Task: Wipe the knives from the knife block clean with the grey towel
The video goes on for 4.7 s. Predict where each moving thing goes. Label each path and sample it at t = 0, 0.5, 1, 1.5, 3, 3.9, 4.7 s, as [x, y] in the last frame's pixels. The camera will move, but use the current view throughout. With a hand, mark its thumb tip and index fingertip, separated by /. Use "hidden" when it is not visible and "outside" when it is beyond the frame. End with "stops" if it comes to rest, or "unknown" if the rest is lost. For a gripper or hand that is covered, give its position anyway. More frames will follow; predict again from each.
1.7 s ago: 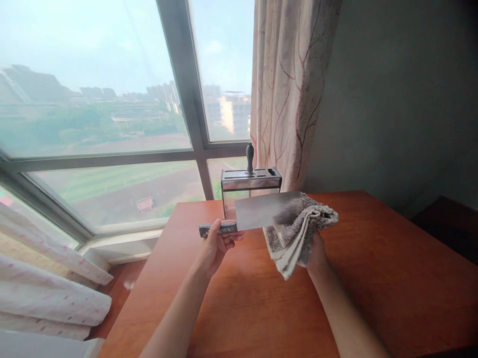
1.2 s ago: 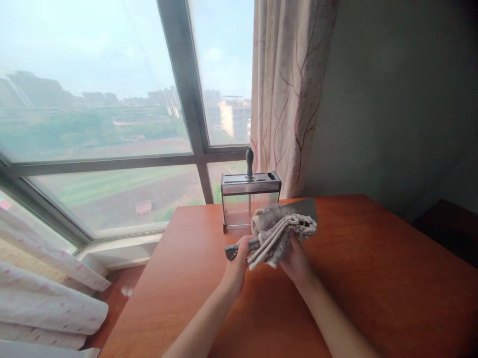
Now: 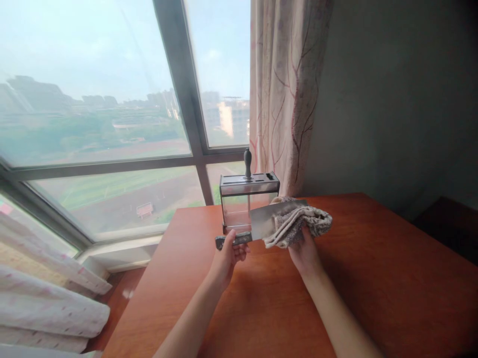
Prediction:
steel cleaver with black handle: [264, 225] [256, 214] [273, 220] [267, 225] [265, 220] [244, 223] [221, 231]
grey towel: [295, 222] [291, 231] [276, 242] [294, 228] [269, 240] [287, 229] [267, 251]
left hand: [234, 230]/[245, 242] [228, 229]/[236, 234] [241, 236]/[247, 250] [239, 236]/[246, 249] [234, 230]/[234, 221] [216, 225]/[222, 232] [193, 223]/[198, 232]
right hand: [302, 222]/[296, 216] [304, 222]/[292, 215] [275, 245]/[273, 236] [297, 228]/[295, 221] [269, 242]/[273, 229] [284, 232]/[282, 222] [270, 242]/[266, 234]

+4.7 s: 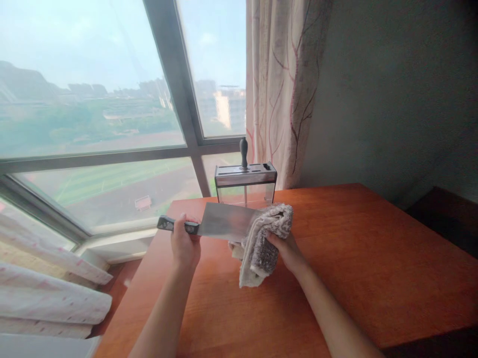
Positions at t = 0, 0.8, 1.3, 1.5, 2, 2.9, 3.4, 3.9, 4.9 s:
steel cleaver with black handle: [217, 223] [213, 235] [225, 232] [230, 231] [250, 252] [245, 245] [253, 252] [252, 256] [241, 245]
grey towel: [263, 242] [259, 266] [265, 259] [258, 268] [267, 249] [262, 250] [272, 246] [272, 244] [279, 244]
left hand: [187, 215]/[193, 224] [173, 209]/[185, 220] unknown
right hand: [266, 233]/[263, 225] [260, 258]/[252, 242] [263, 247]/[255, 241] [254, 258]/[247, 248] [263, 234]/[259, 224] [258, 239]/[255, 225] [268, 235]/[269, 221] [268, 243]/[270, 217] [280, 239]/[272, 233]

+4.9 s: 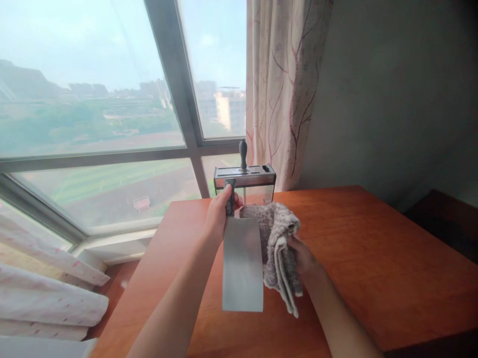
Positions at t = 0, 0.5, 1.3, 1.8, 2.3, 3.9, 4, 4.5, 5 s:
steel cleaver with black handle: [240, 247] [243, 244] [243, 245] [227, 223] [240, 213] [244, 207] [244, 208] [255, 214] [248, 209]
grey towel: [278, 247] [264, 257] [263, 260] [261, 261] hidden [286, 214] [282, 211] [264, 218] [286, 210]
left hand: [232, 186]/[238, 201] [237, 190]/[245, 203] [244, 193]/[250, 205] [190, 184]/[205, 191] [206, 202]/[208, 203] [212, 214]/[222, 213] [213, 215]/[223, 214] [228, 219]/[236, 219] [217, 216]/[229, 215]
right hand: [279, 241]/[272, 235] [261, 235]/[258, 227] [258, 240]/[253, 229] [256, 242]/[251, 234] unknown

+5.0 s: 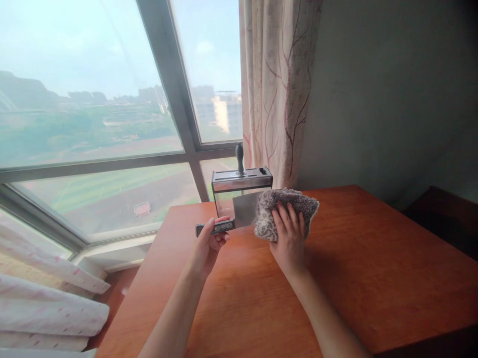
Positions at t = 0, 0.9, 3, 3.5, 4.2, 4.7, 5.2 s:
steel cleaver with black handle: [246, 212] [250, 216] [268, 214] [265, 216] [271, 211] [253, 219] [253, 217]
grey towel: [284, 212] [285, 213] [270, 240] [305, 221] [272, 231] [296, 221] [298, 225]
left hand: [215, 220]/[227, 218] [223, 223]/[233, 221] [238, 230]/[246, 228] [230, 227]/[241, 226] [240, 231]/[242, 223] [220, 225]/[229, 225] [217, 220]/[227, 224]
right hand: [274, 231]/[271, 209] [276, 230]/[274, 207] [282, 231]/[280, 224] [316, 221]/[313, 209] [281, 223]/[278, 215] [303, 211]/[300, 205] [310, 214]/[304, 209]

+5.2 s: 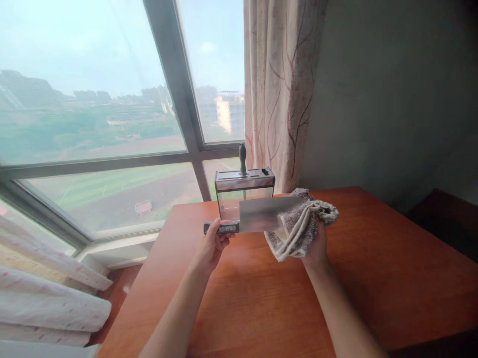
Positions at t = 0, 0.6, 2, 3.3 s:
steel cleaver with black handle: [255, 217] [272, 212] [284, 212] [238, 233]
grey towel: [300, 226] [278, 229] [263, 235] [210, 226]
left hand: [220, 219]/[229, 223] [240, 228]/[246, 228] [262, 238]/[260, 229] [194, 215]/[203, 209]
right hand: [312, 215]/[306, 209] [289, 221]/[283, 217] [276, 227]/[269, 222] [249, 249]/[248, 258]

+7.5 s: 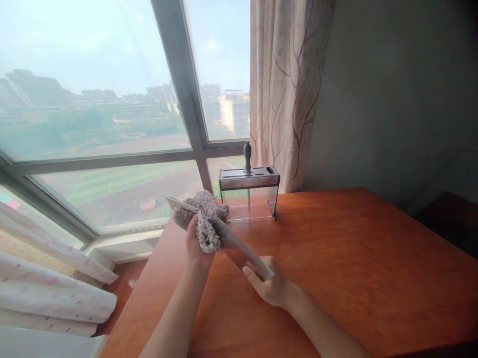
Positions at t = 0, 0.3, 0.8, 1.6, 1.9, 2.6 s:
steel cleaver with black handle: [231, 239] [228, 252] [234, 235] [234, 228] [240, 227] [220, 235]
grey towel: [200, 218] [202, 220] [202, 221] [202, 221] [218, 226] [183, 221]
right hand: [245, 268]/[251, 282] [241, 278]/[245, 283] [251, 253]/[244, 253] [256, 246]/[261, 263] [254, 249]/[262, 272] [246, 262]/[255, 277]

